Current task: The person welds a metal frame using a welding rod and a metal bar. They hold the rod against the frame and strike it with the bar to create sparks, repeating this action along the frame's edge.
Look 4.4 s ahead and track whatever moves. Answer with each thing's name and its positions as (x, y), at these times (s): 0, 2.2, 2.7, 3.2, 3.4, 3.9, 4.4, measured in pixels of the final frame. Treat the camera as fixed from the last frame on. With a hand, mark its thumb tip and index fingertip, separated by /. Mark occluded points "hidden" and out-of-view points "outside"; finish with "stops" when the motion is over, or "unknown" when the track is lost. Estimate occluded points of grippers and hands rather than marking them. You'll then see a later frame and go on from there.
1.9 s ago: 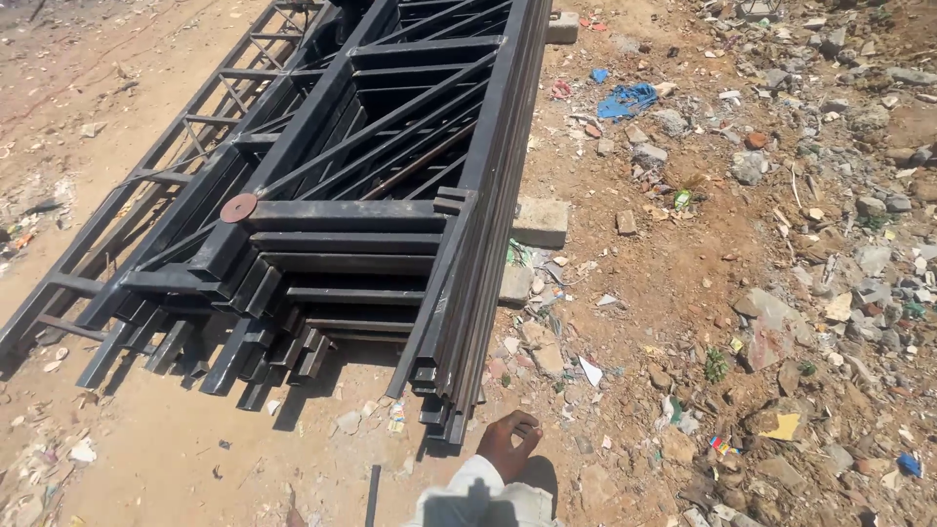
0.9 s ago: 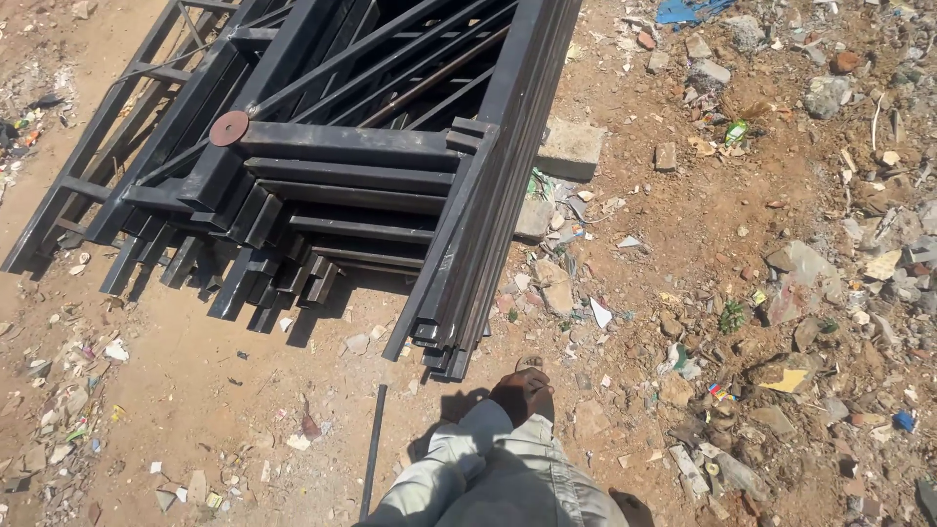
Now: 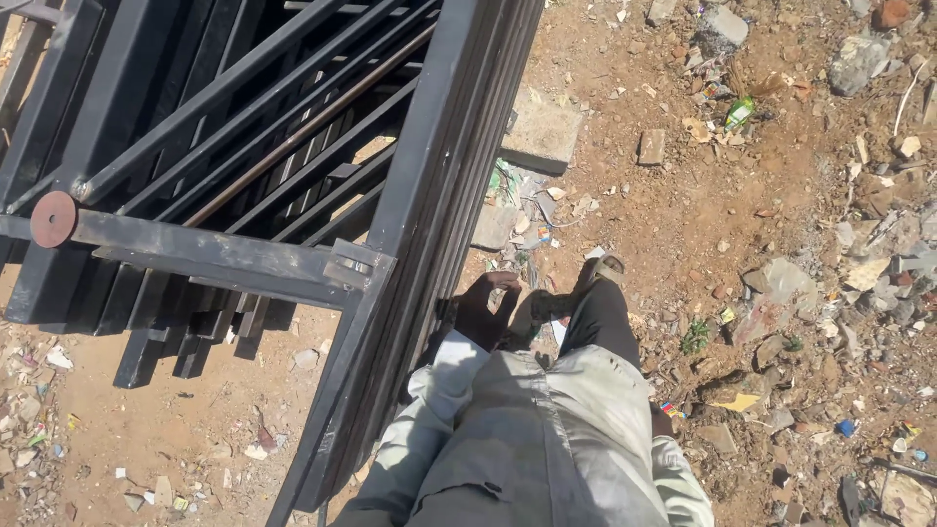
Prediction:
thin grey welding rod: hidden hidden hidden outside outside outside (656, 64)
left hand: (516, 293)/(510, 282) outside outside outside (613, 39)/(597, 35) (770, 1)/(747, 10) (780, 64)/(774, 65)

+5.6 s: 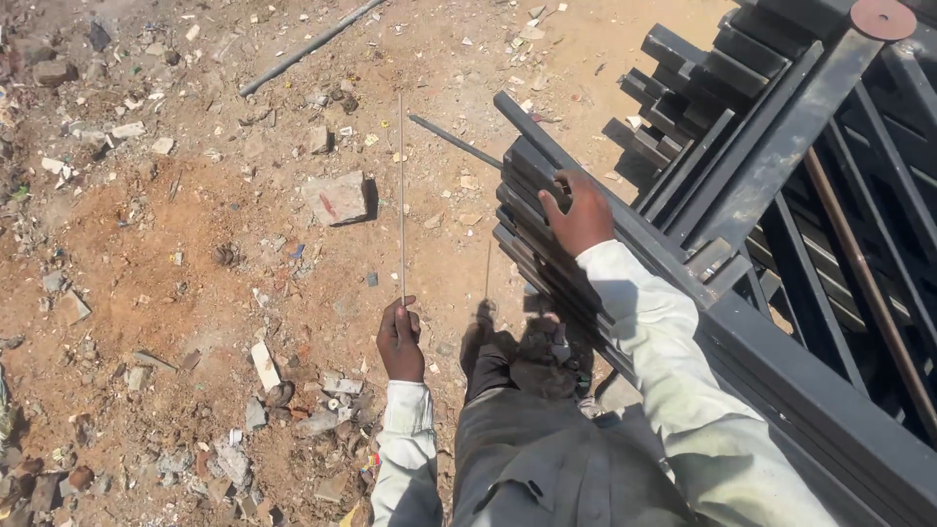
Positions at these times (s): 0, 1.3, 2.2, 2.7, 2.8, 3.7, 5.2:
thin grey welding rod: (403, 202) (637, 119) (698, 302) (698, 298) (708, 291) (616, 219) (614, 196)
square metal bar with two short prongs: (606, 201) (866, 321) (603, 301) (594, 302) (601, 299) (668, 261) (656, 266)
left hand: (402, 304)/(415, 296) (500, 195)/(509, 192) (601, 326)/(594, 341) (605, 324)/(597, 338) (598, 315)/(589, 330) (538, 181)/(527, 192) (540, 156)/(541, 161)
right hand: (541, 193)/(553, 178) outside/(931, 459) (510, 430)/(524, 414) (558, 356)/(558, 363) (557, 352)/(551, 357) (576, 354)/(585, 370) (567, 361)/(579, 377)

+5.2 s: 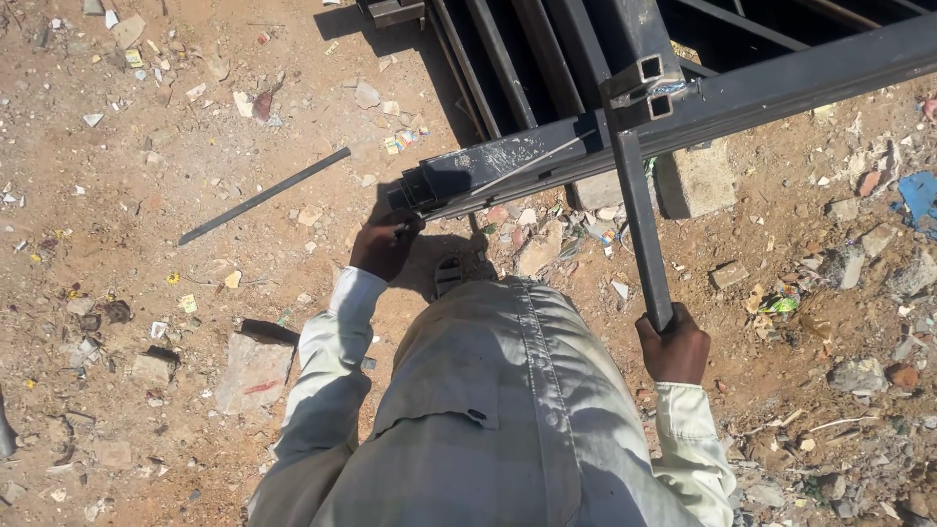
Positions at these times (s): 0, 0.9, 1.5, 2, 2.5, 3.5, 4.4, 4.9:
square metal bar with two short prongs: (643, 227) (645, 228) (623, 229) (650, 223) (616, 229) (609, 228) (620, 221) (611, 222)
right hand: (640, 319)/(656, 316) (642, 319)/(660, 315) (628, 313)/(644, 308) (626, 310)/(635, 309) (615, 308)/(627, 309) (607, 313)/(614, 312) stops

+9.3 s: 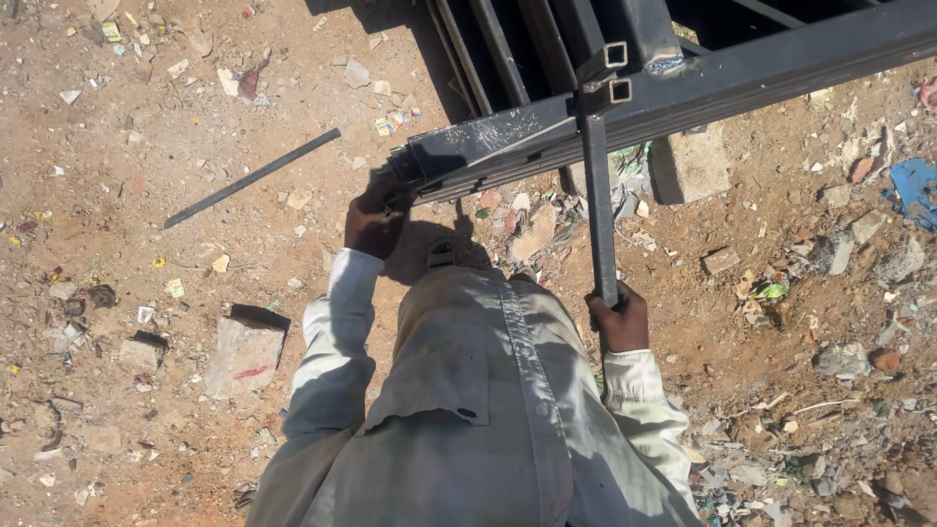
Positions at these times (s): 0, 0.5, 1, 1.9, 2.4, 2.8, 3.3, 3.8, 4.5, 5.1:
square metal bar with two short prongs: (600, 212) (641, 193) (609, 209) (623, 213) (652, 202) (623, 217) (631, 205) (631, 211) (611, 215) (606, 207)
right hand: (594, 299)/(594, 297) (617, 298)/(619, 294) (600, 300)/(601, 297) (612, 304)/(612, 300) (621, 302)/(619, 294) (609, 304)/(608, 303) (614, 300)/(615, 294) (614, 305)/(612, 302) (602, 299)/(601, 298) (601, 303)/(600, 299)

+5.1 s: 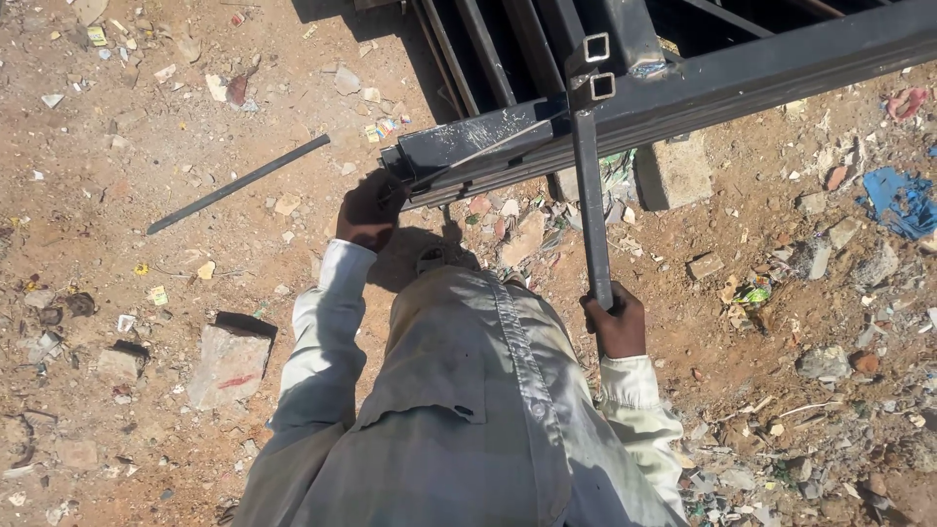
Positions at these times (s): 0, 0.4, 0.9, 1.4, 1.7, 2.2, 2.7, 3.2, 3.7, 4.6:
square metal bar with two short prongs: (591, 208) (589, 215) (586, 206) (611, 204) (589, 202) (594, 218) (585, 215) (617, 197) (585, 210) (579, 208)

